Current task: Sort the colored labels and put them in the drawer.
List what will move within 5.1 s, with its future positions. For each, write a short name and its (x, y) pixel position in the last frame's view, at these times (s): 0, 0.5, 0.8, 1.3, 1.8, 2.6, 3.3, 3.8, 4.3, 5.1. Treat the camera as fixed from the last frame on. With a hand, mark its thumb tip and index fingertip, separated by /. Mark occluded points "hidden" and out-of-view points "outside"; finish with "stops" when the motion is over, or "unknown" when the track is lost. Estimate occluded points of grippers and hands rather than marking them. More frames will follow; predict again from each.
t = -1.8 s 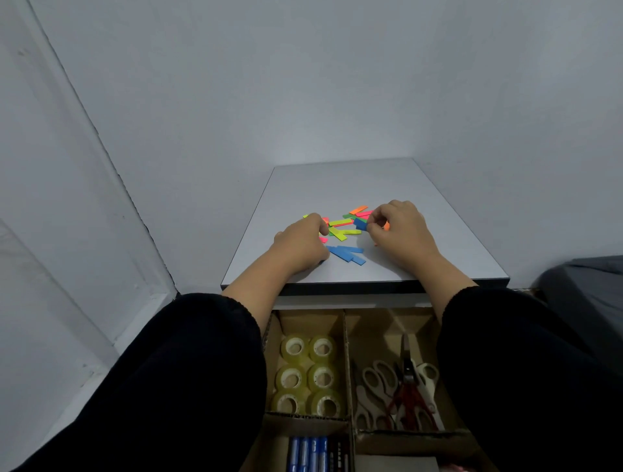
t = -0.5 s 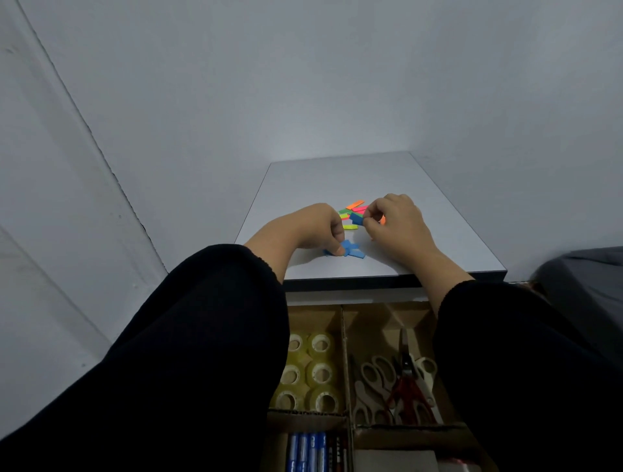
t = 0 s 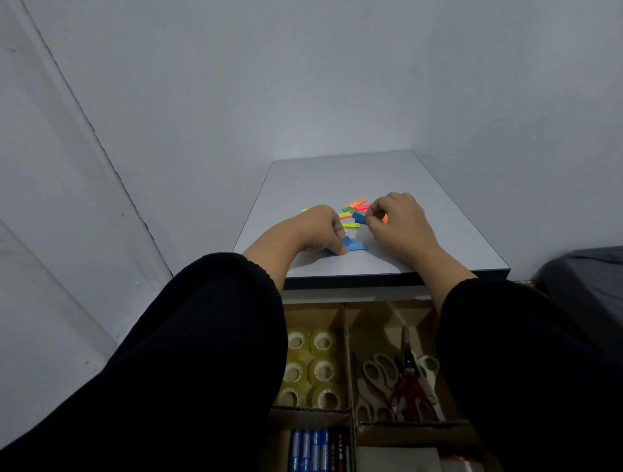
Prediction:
bunch of blue labels: (349, 245) (349, 244) (349, 240) (342, 238) (369, 382) (374, 428) outside outside outside outside
blue label: (360, 218) (361, 218) (361, 219) (359, 227) (405, 376) outside hidden hidden hidden hidden
left hand: (343, 250)/(344, 242) (342, 249)/(344, 240) (341, 247)/(342, 243) (341, 249)/(339, 243) (370, 393)/(365, 384) (377, 436)/(372, 431) outside outside (403, 448)/(417, 448) (342, 404)/(351, 402)
right hand: (372, 212)/(370, 215) (371, 211)/(369, 215) (372, 211)/(369, 214) (372, 225)/(368, 228) (419, 382)/(420, 392) outside (495, 452)/(496, 460) (497, 451)/(487, 445) outside/(479, 465) outside

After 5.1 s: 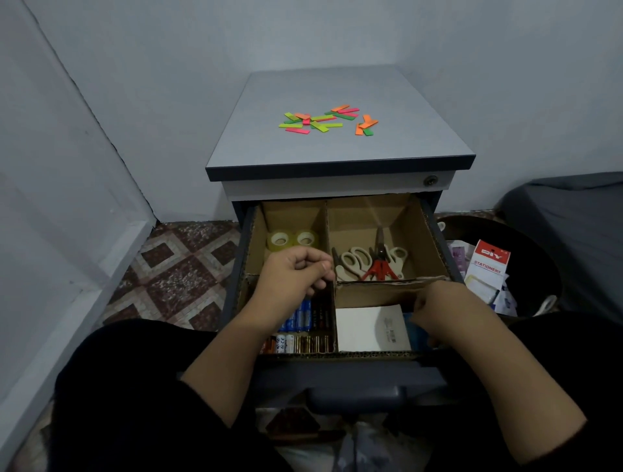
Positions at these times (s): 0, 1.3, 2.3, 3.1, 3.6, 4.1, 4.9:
bunch of blue labels: (416, 333) (394, 332) (384, 329) (388, 339) (384, 336) (353, 333) (340, 323)
left hand: (324, 264)/(332, 261) (325, 266)/(333, 264) (325, 268)/(333, 266) (344, 299)/(364, 305) (323, 277)/(347, 280) (314, 263)/(340, 265) (313, 264)/(337, 266)
right hand: (418, 319)/(417, 322) (389, 330)/(388, 316) (380, 318)/(379, 309) (390, 332)/(373, 326) (378, 323)/(377, 317) (360, 335)/(355, 320) (344, 330)/(339, 317)

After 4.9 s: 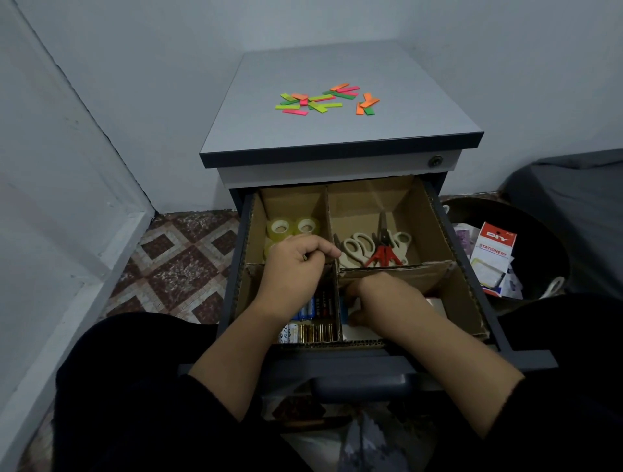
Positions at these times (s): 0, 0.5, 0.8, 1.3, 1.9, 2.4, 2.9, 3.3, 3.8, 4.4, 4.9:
right hand: (348, 317)/(343, 304) (370, 315)/(373, 305) (359, 318)/(362, 304) (354, 318)/(350, 301) (425, 303)/(420, 303) (407, 307)/(413, 306) (387, 323)/(378, 295) (365, 320)/(353, 296) (363, 317)/(348, 292) (375, 306)/(372, 297) (422, 302)/(420, 303)

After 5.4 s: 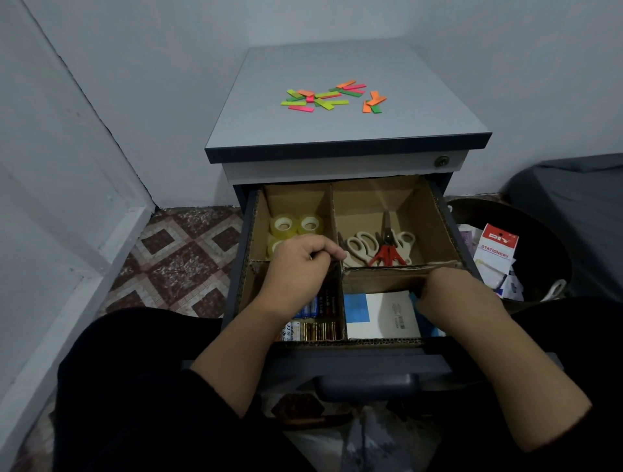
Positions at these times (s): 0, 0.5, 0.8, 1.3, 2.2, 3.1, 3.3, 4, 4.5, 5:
right hand: (420, 294)/(428, 306) (364, 305)/(362, 310) (357, 302)/(354, 304) (351, 318)/(342, 290) (431, 304)/(429, 304) (360, 309)/(358, 303) (364, 298)/(359, 292) (358, 316)/(353, 303) (356, 321)/(349, 295) (379, 309)/(380, 298)

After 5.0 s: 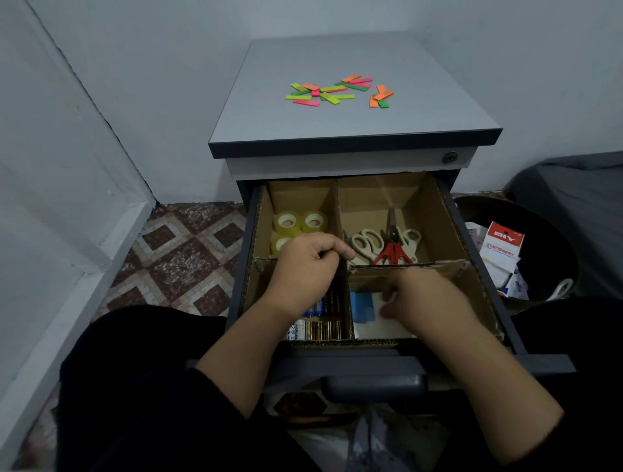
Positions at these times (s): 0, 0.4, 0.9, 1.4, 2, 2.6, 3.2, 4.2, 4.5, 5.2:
left hand: (330, 253)/(357, 256) (330, 252)/(358, 254) (329, 252)/(357, 256) (330, 250)/(359, 254) (331, 252)/(359, 254) (331, 252)/(359, 255) (331, 253)/(360, 256) (331, 253)/(360, 257) (332, 253)/(359, 256) (344, 250)/(364, 241)
right hand: (385, 308)/(386, 297) (433, 303)/(434, 305) (429, 303)/(433, 304) (421, 309)/(421, 302) (373, 316)/(370, 295) (369, 314)/(362, 288) (359, 317)/(356, 287) (367, 315)/(364, 289) (366, 305)/(361, 285) (356, 261)/(355, 265)

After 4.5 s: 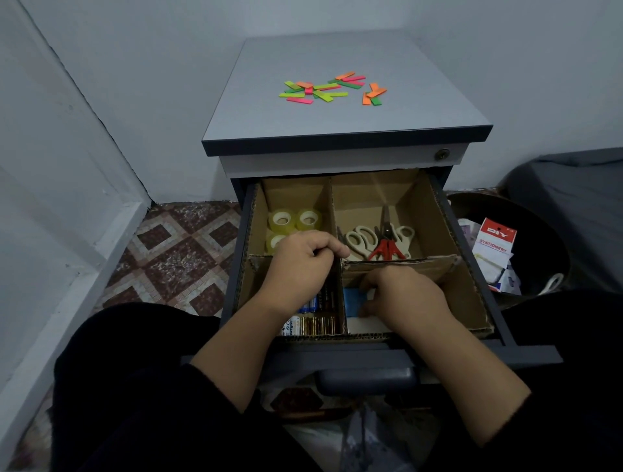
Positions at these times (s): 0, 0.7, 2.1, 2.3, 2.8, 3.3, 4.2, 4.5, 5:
green label: hidden (336, 81) (336, 81) (336, 81) (351, 68) (337, 78) stops
left hand: (325, 249)/(352, 251) (337, 246)/(356, 237) (307, 77)/(300, 94) (307, 79)/(298, 86) (297, 87)/(301, 85) (295, 92)/(304, 94) stops
right hand: (359, 301)/(355, 281) (349, 257)/(348, 261) (357, 72)/(354, 70) (352, 75)/(356, 77) (357, 79)/(359, 79) (347, 69)/(345, 63) (353, 70)/(335, 62) (354, 83)/(336, 82) (355, 84)/(358, 83)

